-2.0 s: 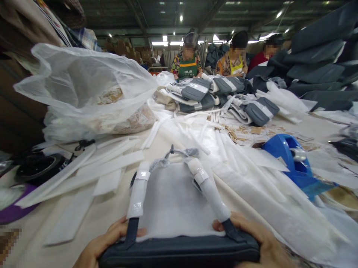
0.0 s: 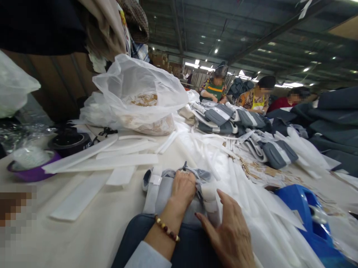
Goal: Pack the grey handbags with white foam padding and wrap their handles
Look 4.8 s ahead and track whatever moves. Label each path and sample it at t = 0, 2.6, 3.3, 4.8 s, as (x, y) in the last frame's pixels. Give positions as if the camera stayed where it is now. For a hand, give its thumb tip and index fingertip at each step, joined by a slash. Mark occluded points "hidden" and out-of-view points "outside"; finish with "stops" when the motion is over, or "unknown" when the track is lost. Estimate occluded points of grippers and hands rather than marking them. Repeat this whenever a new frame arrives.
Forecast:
grey handbag with wrapped handles: (173, 223) (179, 202) (175, 193) (181, 206)
left hand: (193, 181)/(191, 182) (184, 171)/(184, 177) (185, 170)/(185, 180) (176, 167)/(173, 175)
right hand: (204, 213)/(216, 196) (231, 212)/(228, 202) (222, 170)/(221, 161) unknown

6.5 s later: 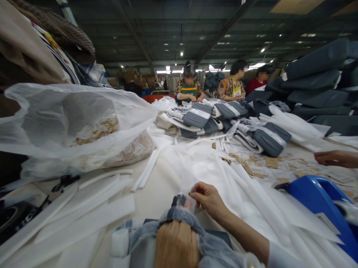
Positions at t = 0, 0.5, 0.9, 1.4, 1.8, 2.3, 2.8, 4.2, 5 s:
grey handbag with wrapped handles: (182, 257) (179, 260) (183, 263) outside outside outside stops
translucent white wrapping strip: (189, 194) (186, 203) (185, 201) (183, 208) (180, 215) (177, 212) (166, 218) outside outside
left hand: (185, 228)/(191, 208) (183, 212)/(188, 193) (182, 219)/(192, 198) (175, 224)/(187, 232) (166, 220)/(175, 217) (166, 220)/(172, 212) (175, 224)/(176, 216) (145, 231)/(171, 224) outside
right hand: (191, 195)/(193, 196) (180, 226)/(186, 221) (185, 224)/(186, 217) (195, 214)/(194, 209) (214, 212)/(210, 210) (190, 207)/(185, 213) (186, 213)/(184, 197) unknown

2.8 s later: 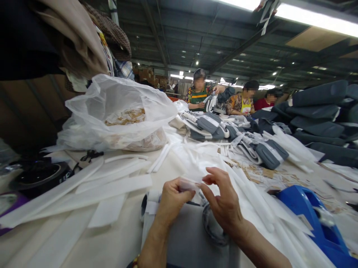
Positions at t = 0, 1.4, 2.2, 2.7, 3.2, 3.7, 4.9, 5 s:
translucent white wrapping strip: (189, 186) (189, 245) (193, 247) (191, 249) (188, 241) (189, 240) outside outside
left hand: (194, 191)/(195, 188) (184, 183)/(196, 186) (195, 251)/(202, 251) outside outside outside outside outside

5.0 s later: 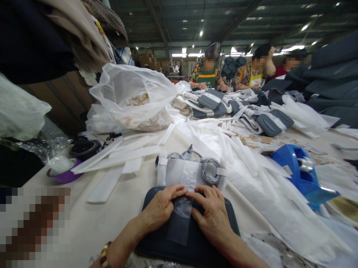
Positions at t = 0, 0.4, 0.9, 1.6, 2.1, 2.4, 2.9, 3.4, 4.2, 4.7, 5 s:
grey handbag with wrapped handles: (189, 201) (189, 201) (189, 205) (184, 197) (184, 195) (183, 193) (186, 179) (188, 180) (188, 185) stops
translucent white wrapping strip: (185, 197) (190, 199) (191, 197) (187, 193) (187, 188) (186, 186) (190, 180) (195, 214) (188, 180) (190, 184) (190, 186)
left hand: (168, 209)/(187, 191) (171, 219)/(191, 199) (179, 237)/(193, 202) (184, 254)/(191, 193) (180, 242)/(194, 204) (184, 235)/(194, 204) (186, 209)/(194, 190) (186, 205)/(195, 187) (184, 221)/(195, 196) (185, 223)/(193, 193) (183, 224)/(193, 194)
right hand: (197, 206)/(186, 196) (198, 204)/(190, 205) (216, 224)/(218, 204) (227, 209)/(230, 189) (251, 237)/(233, 211) (250, 236)/(232, 214) (240, 232)/(234, 229) outside (207, 208)/(191, 194) (221, 265)/(203, 249) (217, 234)/(199, 220)

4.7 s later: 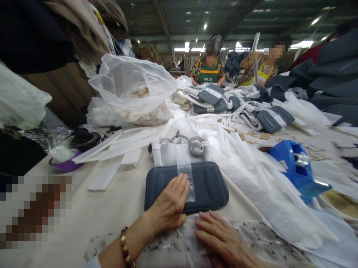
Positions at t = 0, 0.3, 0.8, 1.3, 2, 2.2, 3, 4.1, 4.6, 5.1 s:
translucent white wrapping strip: (186, 176) (186, 177) (186, 178) (184, 174) (186, 188) (187, 190) (188, 194) (189, 203) stops
left hand: (180, 212)/(189, 184) (178, 212)/(189, 185) (177, 213)/(189, 185) (178, 210)/(188, 179) (179, 203)/(188, 180) (178, 203)/(188, 180) (178, 212)/(189, 192) (192, 212)/(191, 175) stops
right hand: (212, 249)/(196, 234) (209, 220)/(192, 207) (202, 195)/(187, 182) (194, 190)/(184, 189) (195, 207)/(186, 213) (197, 212)/(188, 218) (199, 220)/(191, 227) (212, 253)/(201, 249) outside (202, 265)/outside

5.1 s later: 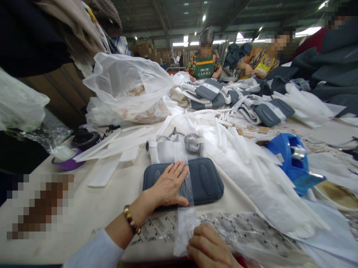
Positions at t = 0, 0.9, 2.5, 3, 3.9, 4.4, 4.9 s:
translucent white wrapping strip: (186, 198) (184, 176) hidden hidden (182, 176) stops
piece of clear tape: hidden hidden hidden (321, 187) (222, 180) (182, 177) (182, 178)
left hand: (187, 206)/(188, 169) (175, 193)/(188, 169) unknown
right hand: (193, 251)/(187, 259) (184, 174)/(183, 181) unknown

